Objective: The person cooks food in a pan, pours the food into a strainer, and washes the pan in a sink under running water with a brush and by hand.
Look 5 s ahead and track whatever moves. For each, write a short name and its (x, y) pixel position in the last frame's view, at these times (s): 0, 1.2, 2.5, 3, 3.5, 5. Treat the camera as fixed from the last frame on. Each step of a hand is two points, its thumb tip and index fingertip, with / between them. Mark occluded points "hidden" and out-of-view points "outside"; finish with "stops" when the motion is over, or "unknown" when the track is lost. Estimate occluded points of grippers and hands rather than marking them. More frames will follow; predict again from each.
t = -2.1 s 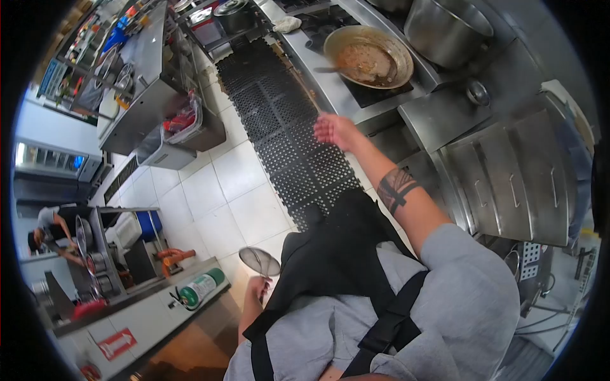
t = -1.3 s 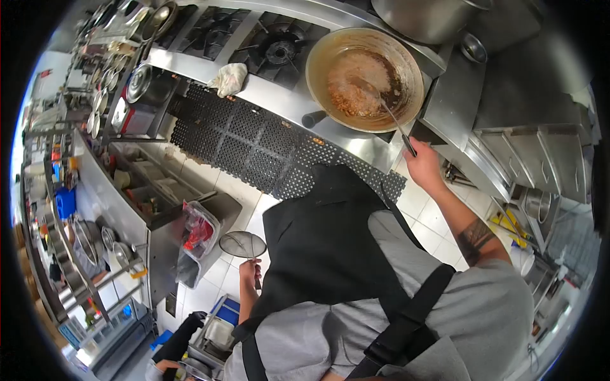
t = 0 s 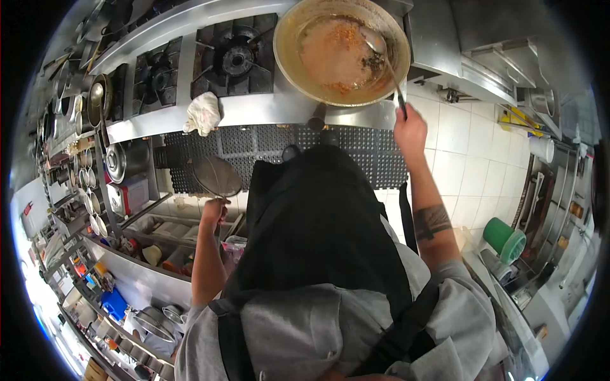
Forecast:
long metal spoon with wooden handle: (390, 70) (367, 82) (355, 91) (363, 77) (361, 92) (374, 88)
long-handled wire mesh strainer: (216, 177) (241, 172) (244, 177) (241, 178) (236, 178) (177, 172)
left hand: (225, 201)/(229, 203) (249, 199)/(251, 203) (251, 201)/(254, 206) (248, 202)/(250, 207) (245, 202)/(247, 206) (177, 193)/(181, 197)
right hand: (399, 111)/(403, 111) (399, 111)/(397, 99) (385, 114)/(385, 121) (392, 107)/(395, 105) (392, 119)/(394, 110) (359, 143)/(368, 140)

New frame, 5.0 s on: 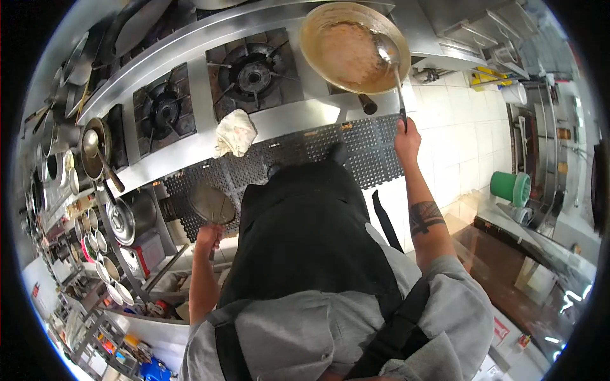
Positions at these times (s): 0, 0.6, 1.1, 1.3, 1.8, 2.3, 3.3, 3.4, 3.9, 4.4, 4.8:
large frying pan with black handle: (355, 49) (355, 49) (355, 49) (355, 49) (355, 49) (355, 49) (355, 49) (355, 49) (354, 48) (355, 55) (360, 63)
long metal spoon with wooden handle: (396, 76) (390, 86) (313, 73) (273, 73) (261, 65) stops
long-handled wire mesh strainer: (213, 205) (214, 205) (220, 208) (215, 223) (221, 260) (219, 226) (235, 206) (236, 210) (240, 236) (230, 204) (232, 208)
left hand: (219, 228)/(223, 230) (223, 227)/(225, 231) (232, 229)/(231, 238) (228, 246)/(229, 254) (234, 278)/(237, 281) (228, 250)/(233, 252) (246, 231)/(251, 233) (250, 232)/(255, 236) (251, 258)/(255, 261) (238, 227)/(243, 231) (240, 233)/(245, 235)
right hand: (400, 122)/(404, 119) (395, 127)/(398, 125) (318, 120)/(323, 119) (280, 111)/(286, 111) (267, 98)/(275, 92) (368, 112)/(350, 117) (379, 89)/(360, 109) (383, 88)/(354, 110) (354, 95)/(358, 99) (368, 115)/(373, 116) (379, 133)/(386, 136)

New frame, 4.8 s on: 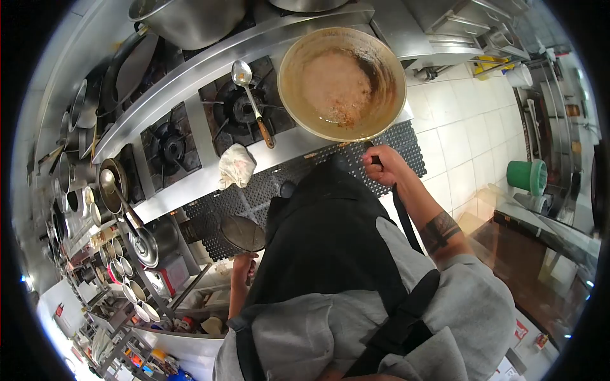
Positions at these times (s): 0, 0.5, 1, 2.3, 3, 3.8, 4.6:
large frying pan with black handle: (341, 84) (364, 113) (401, 133) (535, 133) (516, 104) (362, 79) (342, 71)
long-handled wire mesh strainer: (242, 233) (245, 224) (255, 219) (499, 80) (454, 142) (384, 285) (298, 290)
left hand: (252, 255)/(257, 256) (250, 247)/(250, 250) (255, 243)/(255, 247) (489, 92)/(486, 89) (464, 173)/(460, 174) (410, 285)/(408, 285) (329, 291)/(330, 290)
right hand: (365, 155)/(373, 157) (376, 195)/(384, 198) (405, 206)/(412, 212) (534, 170)/(535, 173) (536, 147)/(537, 147) (431, 122)/(436, 121) (254, 171)/(263, 166)

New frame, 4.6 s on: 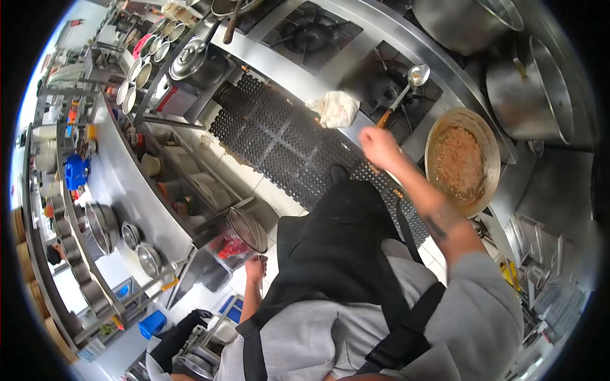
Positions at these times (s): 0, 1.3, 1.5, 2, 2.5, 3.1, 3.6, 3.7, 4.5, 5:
large frying pan with black handle: (462, 162) (462, 162) (462, 162) (462, 162) (462, 162) (461, 164) (461, 164) (462, 164) (457, 171) (460, 185)
long-handled wire mesh strainer: (248, 230) (289, 145) (308, 156) (303, 156) (297, 158) (304, 167) (315, 170) (311, 170) (307, 171) (294, 167)
off-white cloth rag: (335, 109) (445, 265) (439, 260) (460, 291) (444, 247) (438, 227) (432, 219) (430, 212) (429, 231) (422, 234)
left hand: (265, 258)/(267, 258) (263, 164)/(258, 167) (281, 177)/(275, 182) (278, 173)/(274, 175) (270, 181)/(267, 182) (280, 192)/(277, 193) (295, 194)/(293, 196) (290, 194)/(289, 196) (286, 199)/(286, 200) (269, 183)/(267, 189)
right hand: (359, 134)/(366, 140) (451, 280)/(454, 261) (448, 269)/(445, 262) (472, 322)/(476, 298) (461, 261)/(459, 244) (458, 225)/(455, 220) (453, 214)/(446, 208) (451, 209)/(444, 202) (441, 224)/(437, 221) (437, 229)/(435, 223)

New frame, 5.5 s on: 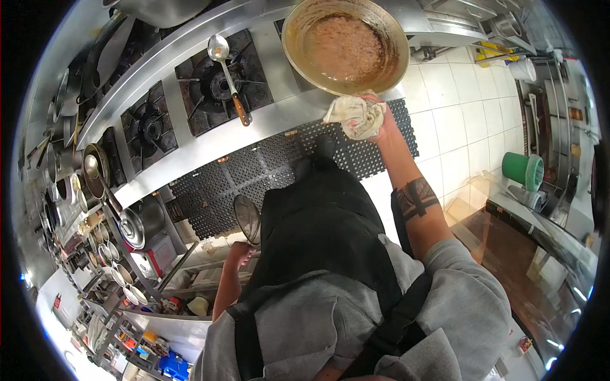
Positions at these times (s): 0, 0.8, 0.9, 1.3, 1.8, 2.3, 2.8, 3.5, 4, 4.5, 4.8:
large frying pan with black handle: (345, 46) (348, 46) (348, 45) (347, 45) (368, 49) (468, 99) (529, 115) (562, 95) (555, 67) (551, 46) (546, 39)
long-handled wire mesh strainer: (247, 219) (250, 209) (250, 209) (250, 210) (249, 203) (318, 156) (451, 99) (532, 35) (533, 32) (532, 29) (531, 28)
off-white cloth rag: (356, 116) (358, 116) (360, 117) (361, 114) (388, 136) (468, 176) (521, 163) (559, 129) (561, 104) (562, 82) (559, 73)
left hand: (253, 247)/(254, 250) (257, 242)/(258, 243) (258, 241)/(257, 243) (257, 243)/(257, 245) (243, 238)/(241, 237) (301, 186)/(295, 187) (438, 127)/(434, 118) (524, 46)/(520, 37) (532, 41)/(526, 36) stops
right hand: (363, 95)/(353, 95) (358, 94)/(346, 96) (360, 95)/(346, 97) (362, 93)/(349, 96) (393, 117)/(381, 112) (475, 161)/(471, 157) (525, 156)/(522, 151) (561, 127)/(559, 123) (561, 99)/(560, 97) (561, 76)/(561, 76) (558, 68)/(559, 68)

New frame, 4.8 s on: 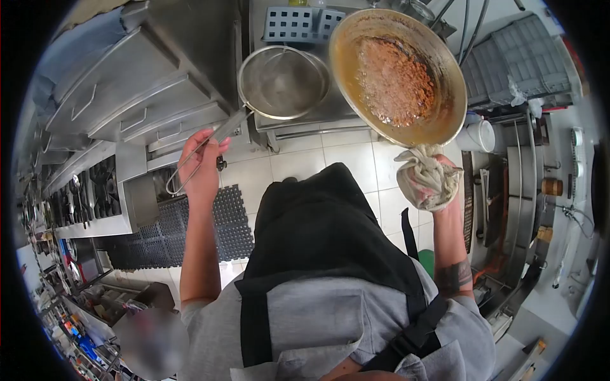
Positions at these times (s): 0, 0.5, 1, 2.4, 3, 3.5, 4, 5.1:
large frying pan with black handle: (397, 78) (394, 96) (394, 103) (392, 100) (392, 101) (392, 100) (394, 100) (403, 107)
long-handled wire mesh strainer: (280, 83) (289, 84) (296, 82) (299, 75) (298, 75) (299, 74) (298, 76) (302, 82)
off-white cloth rag: (429, 178) (415, 173) (407, 173) (404, 172) (405, 172) (407, 175) stops
left hand: (212, 141)/(211, 130) (214, 144)/(213, 133) (219, 142)/(218, 131) (220, 130)/(218, 119) (222, 132)/(220, 121) (222, 132)/(220, 120) (222, 132)/(221, 122) (231, 140)/(230, 129)
right hand: (433, 161)/(429, 161) (421, 156)/(408, 152) (412, 155)/(401, 155) (405, 152)/(393, 155) (408, 155)/(396, 153) (404, 157)/(399, 156) (406, 159)/(404, 160) (410, 160)/(403, 158)

